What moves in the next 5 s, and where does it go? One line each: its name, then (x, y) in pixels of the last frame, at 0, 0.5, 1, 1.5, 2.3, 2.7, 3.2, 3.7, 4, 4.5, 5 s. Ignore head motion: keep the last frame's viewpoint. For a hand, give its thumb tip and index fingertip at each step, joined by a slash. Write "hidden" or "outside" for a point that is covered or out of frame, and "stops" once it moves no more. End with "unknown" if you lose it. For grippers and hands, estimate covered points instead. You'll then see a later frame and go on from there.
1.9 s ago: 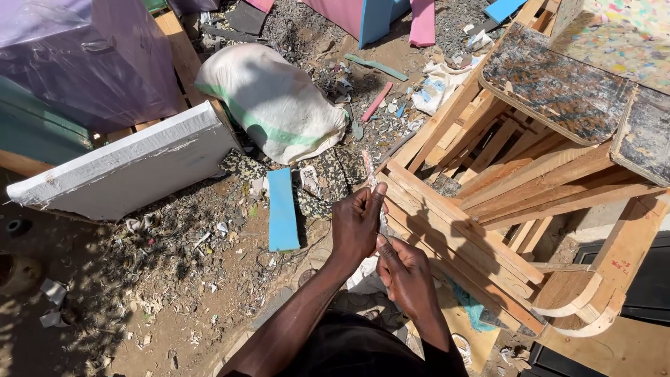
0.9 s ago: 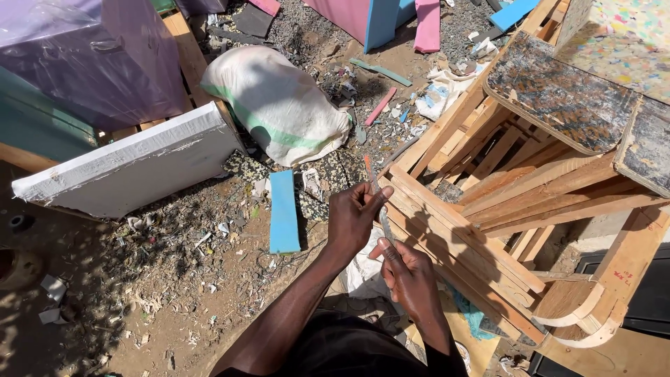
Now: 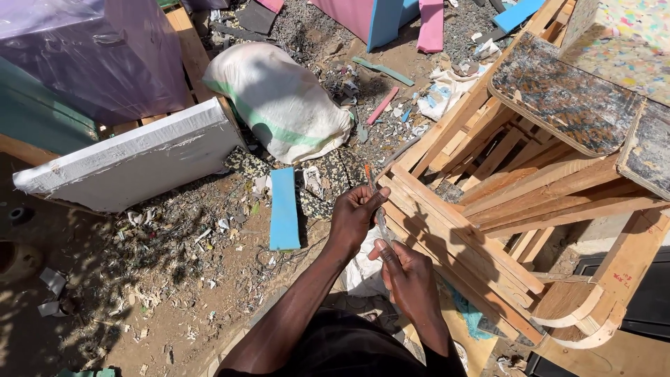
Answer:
thin metal hacksaw blade with orange tip: (383, 228) (370, 222) (390, 227) (376, 231) (393, 220) (379, 227) (391, 217) (390, 217) (393, 215) (388, 206) (385, 205)
left hand: (388, 191)/(371, 211) (337, 153)/(339, 165) (381, 194)/(391, 190) (374, 178)/(381, 194) (399, 188)/(406, 183) (364, 160)/(382, 199) (381, 182)/(381, 185) (383, 188)/(383, 199) (385, 184)/(384, 198) (378, 176)/(376, 191) (357, 158)/(360, 169)
right hand: (381, 244)/(372, 266) (376, 250)/(368, 271) (393, 252)/(381, 272) (374, 257)/(360, 273) (393, 242)/(379, 241) (385, 242)/(378, 263) (404, 228)/(394, 241) (399, 228)/(393, 248) (391, 226)/(387, 230) (388, 212)/(384, 225) (400, 225)/(398, 222)

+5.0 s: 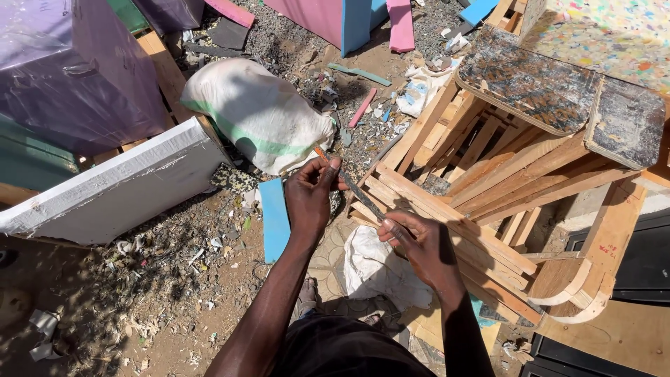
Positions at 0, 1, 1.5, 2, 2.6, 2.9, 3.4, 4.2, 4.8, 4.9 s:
thin metal hacksaw blade with orange tip: (368, 204) (347, 184) (346, 188) (344, 190) (353, 191) (348, 193) (354, 189) (357, 192) (372, 182) (365, 180)
left hand: (335, 161)/(340, 171) (346, 164)/(350, 189) (345, 171)/(341, 204) (350, 172)/(339, 196) (361, 187)/(351, 218) (357, 193)/(359, 194) (363, 194)/(361, 213) (354, 164)/(345, 196) (377, 189)/(371, 181) (370, 190)/(365, 185)
right hand: (386, 222)/(384, 219) (369, 237)/(362, 249) (356, 239)/(352, 252) (364, 245)/(357, 252) (373, 242)/(366, 249) (380, 247)/(381, 232) (369, 246)/(363, 251) (361, 242)/(355, 244) (375, 234)/(368, 240) (373, 226)/(364, 242)

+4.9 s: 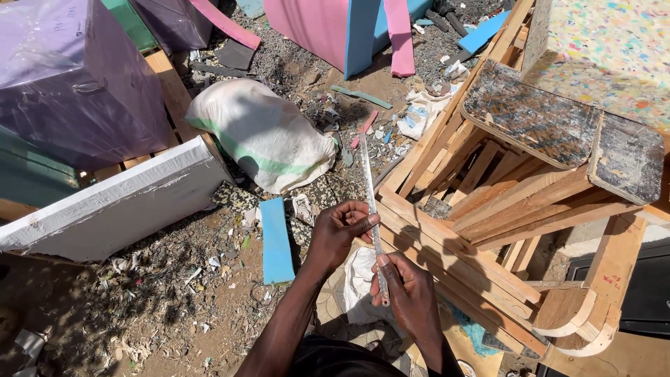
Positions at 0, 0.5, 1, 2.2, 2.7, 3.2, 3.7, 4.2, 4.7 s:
thin metal hacksaw blade with orange tip: (373, 213) (301, 206) (306, 154) outside outside outside outside outside outside
left hand: (377, 223)/(373, 217) (199, 139)/(213, 150) (289, 111)/(291, 124) outside outside outside outside outside outside
right hand: (381, 260)/(371, 275) (313, 240)/(311, 249) (320, 172)/(318, 175) outside/(350, 5) outside outside outside outside outside

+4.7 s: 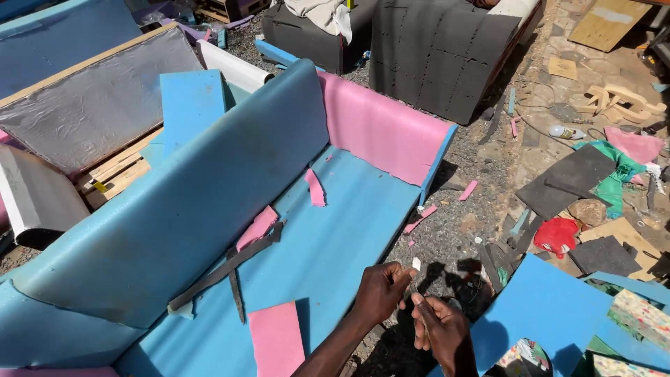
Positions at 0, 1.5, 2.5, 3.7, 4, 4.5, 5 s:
thin metal hacksaw blade with orange tip: (417, 299) (533, 183) (525, 84) (532, 31) (511, 23) (490, 2) outside
left hand: (415, 269)/(397, 292) (537, 157)/(528, 161) (525, 58)/(521, 71) (525, 13)/(523, 17) (494, 2)/(494, 6) outside outside
right hand: (416, 300)/(411, 319) (522, 194)/(516, 209) (529, 102)/(520, 113) (533, 46)/(531, 57) (519, 25)/(512, 36) (491, 12)/(491, 22) outside

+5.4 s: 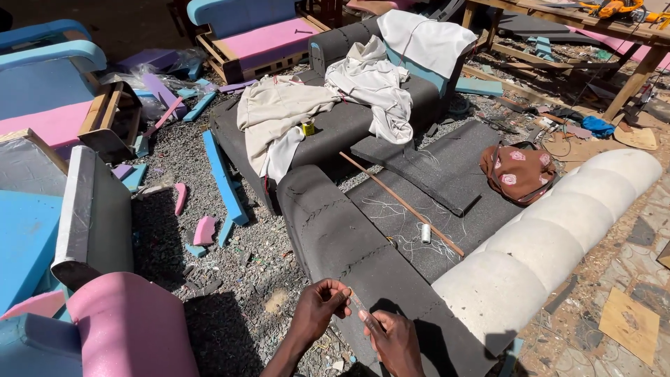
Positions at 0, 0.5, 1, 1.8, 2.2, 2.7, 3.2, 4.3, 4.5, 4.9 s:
thin metal hacksaw blade with orange tip: (361, 308) (332, 292) (313, 286) (323, 288) (328, 284) (321, 296) (320, 291) (328, 309) (319, 314) (326, 320)
left hand: (349, 291)/(348, 296) (320, 272)/(324, 284) (298, 264)/(299, 286) (312, 278)/(311, 287) (305, 273)/(295, 295) (312, 280)/(309, 284) (308, 271)/(305, 275) (314, 267)/(306, 274) (305, 269)/(296, 275) (308, 274)/(300, 284)
right hand: (362, 312)/(368, 338) (334, 296)/(341, 320) (311, 290)/(317, 313) (321, 294)/(323, 306) (326, 289)/(325, 300) (317, 300)/(317, 311) (318, 297)/(324, 295) (347, 293)/(345, 286) (360, 289)/(363, 277) (350, 303)/(353, 300)

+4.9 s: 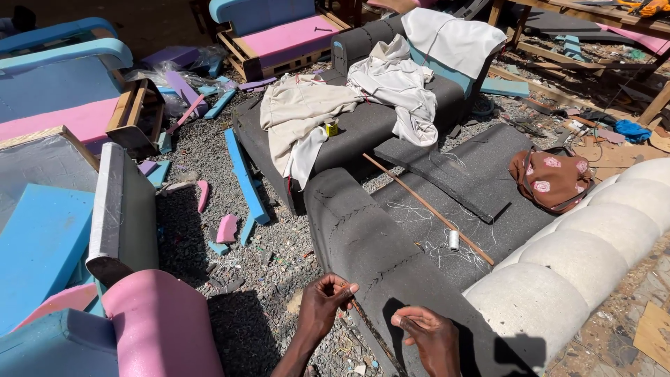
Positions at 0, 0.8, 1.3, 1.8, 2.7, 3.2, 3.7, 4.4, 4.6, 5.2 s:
thin metal hacksaw blade with orange tip: (376, 334) (375, 347) outside outside outside outside outside outside outside outside
left hand: (356, 286)/(347, 295) (341, 306)/(347, 316) outside outside outside outside outside (664, 245)/outside outside outside
right hand: (394, 316)/(396, 312) (397, 367)/outside outside outside outside unknown

